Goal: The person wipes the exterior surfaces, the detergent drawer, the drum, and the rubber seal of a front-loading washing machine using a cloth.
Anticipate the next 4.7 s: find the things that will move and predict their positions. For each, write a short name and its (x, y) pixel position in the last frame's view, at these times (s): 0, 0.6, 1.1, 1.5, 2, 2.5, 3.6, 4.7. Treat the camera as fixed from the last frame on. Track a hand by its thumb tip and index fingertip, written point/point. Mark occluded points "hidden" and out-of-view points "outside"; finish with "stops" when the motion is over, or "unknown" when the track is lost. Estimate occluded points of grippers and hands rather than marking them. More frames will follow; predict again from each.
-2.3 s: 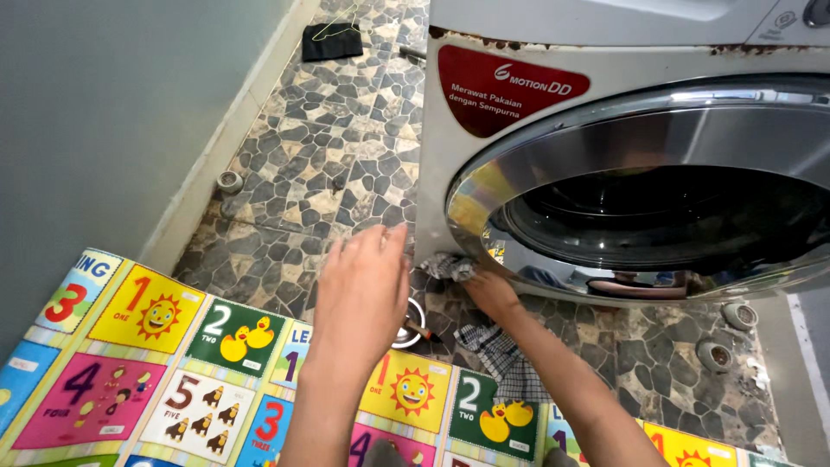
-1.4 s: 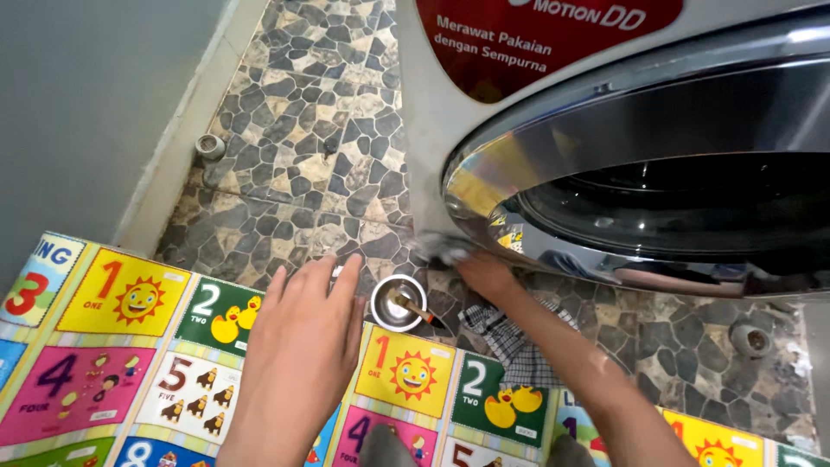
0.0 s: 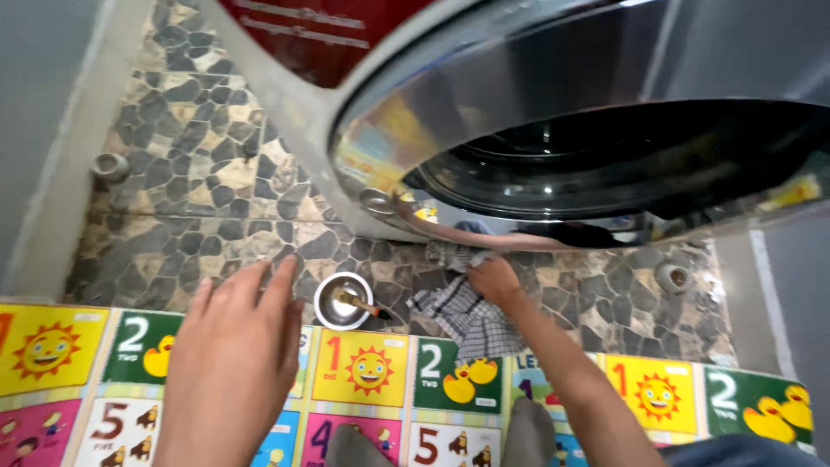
grey-and-white checkered cloth: (454, 257) (473, 251) (433, 253) hidden hidden hidden (613, 233) (795, 197)
left hand: (295, 308)/(285, 260) (378, 305)/(373, 253) (444, 252)/(454, 244) (476, 242)/(486, 234) (473, 223)/(494, 213) (480, 243)/(507, 229) (495, 265)/(496, 258) (506, 270)/(520, 277)
right hand: (476, 280)/(468, 266) (485, 248)/(507, 243) (465, 250)/(458, 245) (524, 236)/(510, 232) (526, 234)/(510, 226) (531, 237)/(514, 229) (603, 236)/(598, 228) (774, 242)/(768, 210)

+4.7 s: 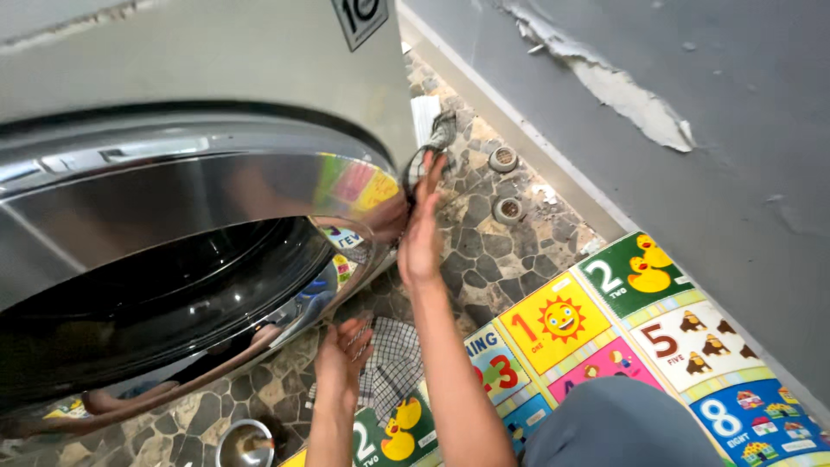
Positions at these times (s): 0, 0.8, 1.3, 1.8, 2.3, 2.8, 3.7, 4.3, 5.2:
grey-and-white checkered cloth: (433, 145) (444, 28) (423, 19) outside outside outside (351, 18) (394, 51) outside
left hand: (331, 329)/(355, 322) (347, 314)/(377, 300) (273, 355)/(320, 328) (219, 427)/(279, 393) (193, 450)/(228, 413) (192, 449)/(227, 414) (233, 423)/(253, 392) (247, 420)/(260, 390) outside/(130, 434)
right hand: (436, 196)/(441, 160) (379, 123)/(412, 29) (363, 87)/(399, 10) (211, 120)/outside (158, 154)/(108, 15) (332, 61)/outside (323, 83)/(335, 27) (400, 51)/outside (159, 84)/outside

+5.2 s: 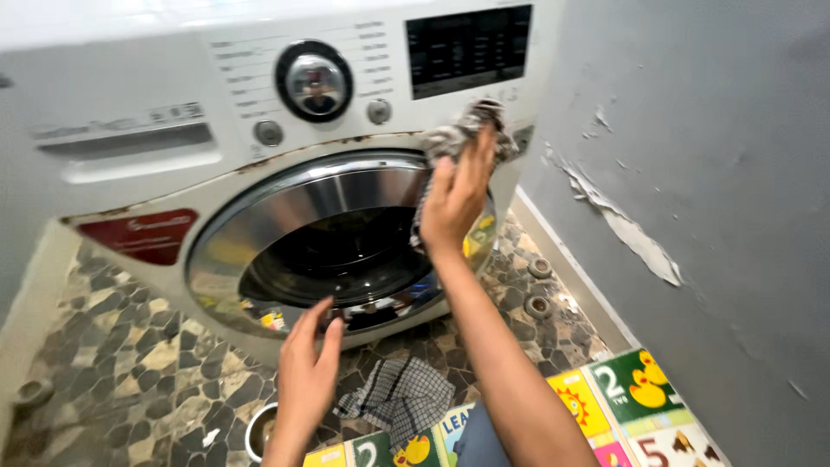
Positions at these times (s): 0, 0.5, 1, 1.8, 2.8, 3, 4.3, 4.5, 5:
grey-and-white checkered cloth: (467, 139) (410, 149) (357, 166) (251, 213) (127, 271) (124, 267) (98, 248) (125, 240) (104, 246)
left hand: (335, 322)/(327, 302) (378, 235)/(372, 183) (329, 195)/(322, 162) (300, 222)/(268, 197) (162, 267)/(100, 253) (163, 257)/(105, 245) (140, 245)/(68, 229) (180, 231)/(109, 209) (149, 246)/(82, 224)
right hand: (448, 158)/(476, 125) (412, 187)/(411, 138) (424, 201)/(419, 164) (386, 254)/(382, 231) (274, 321)/(249, 287) (272, 336)/(249, 301) (347, 338)/(333, 306) (358, 346)/(339, 315) (274, 357)/(232, 328)

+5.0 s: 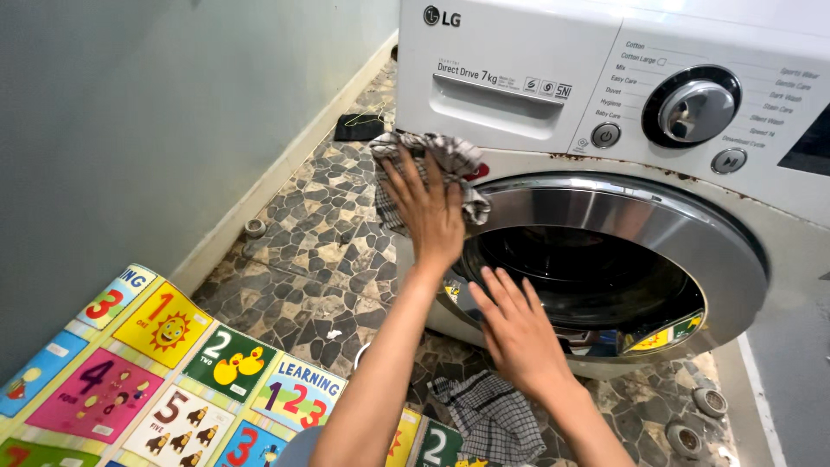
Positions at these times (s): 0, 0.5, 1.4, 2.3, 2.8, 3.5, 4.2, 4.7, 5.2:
grey-and-white checkered cloth: (431, 171) (423, 167) (458, 181) (456, 189) (445, 190) (410, 215) (402, 160) (420, 178) (434, 174)
left hand: (456, 186)/(430, 148) (454, 184)/(426, 149) (490, 199)/(470, 157) (487, 209)/(437, 169) (463, 206)/(422, 174) (416, 218)/(389, 204) (409, 180)/(407, 168) (435, 196)/(399, 175) (463, 193)/(429, 166)
right hand: (488, 329)/(475, 285) (477, 305)/(461, 264) (474, 291)/(472, 251) (476, 294)/(475, 250) (482, 297)/(479, 243) (480, 296)/(479, 235) (483, 326)/(479, 271) (492, 333)/(490, 276) (499, 330)/(501, 276)

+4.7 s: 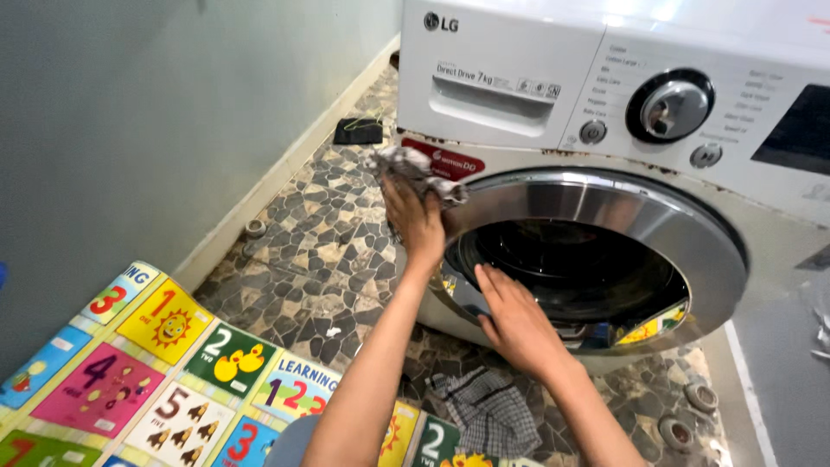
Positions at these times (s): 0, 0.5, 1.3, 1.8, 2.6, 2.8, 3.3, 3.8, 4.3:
grey-and-white checkered cloth: (415, 174) (428, 170) (514, 161) (495, 152) (503, 163) (435, 172) (490, 184) (393, 201) (381, 220)
left hand: (429, 191)/(394, 170) (456, 188)/(424, 162) (531, 201)/(526, 154) (513, 189)/(499, 144) (515, 204)/(514, 160) (454, 198)/(438, 159) (500, 221)/(487, 183) (407, 204)/(383, 196) (395, 230)/(383, 228)
right hand: (483, 320)/(481, 266) (489, 318)/(491, 266) (503, 320)/(507, 271) (504, 321)/(508, 272) (508, 322)/(512, 273) (509, 320)/(511, 273) (506, 319)/(507, 274) (500, 316)/(500, 271) (499, 317)/(499, 273)

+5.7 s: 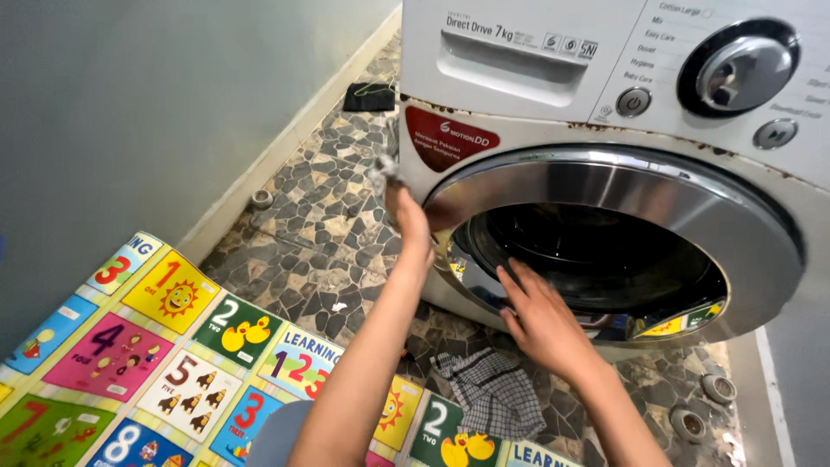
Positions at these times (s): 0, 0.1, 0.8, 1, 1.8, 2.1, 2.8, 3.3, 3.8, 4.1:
grey-and-white checkered cloth: (385, 176) (381, 201) (380, 176) (396, 123) (396, 74) (376, 182) (459, 169) (489, 137) (412, 168) (470, 192)
left hand: (398, 185)/(397, 174) (391, 217)/(407, 208) (392, 187)/(405, 179) (407, 152)/(390, 133) (408, 120)/(399, 95) (393, 199)/(386, 190) (467, 191)/(443, 172) (504, 159)/(485, 113) (444, 198)/(420, 169) (480, 224)/(470, 196)

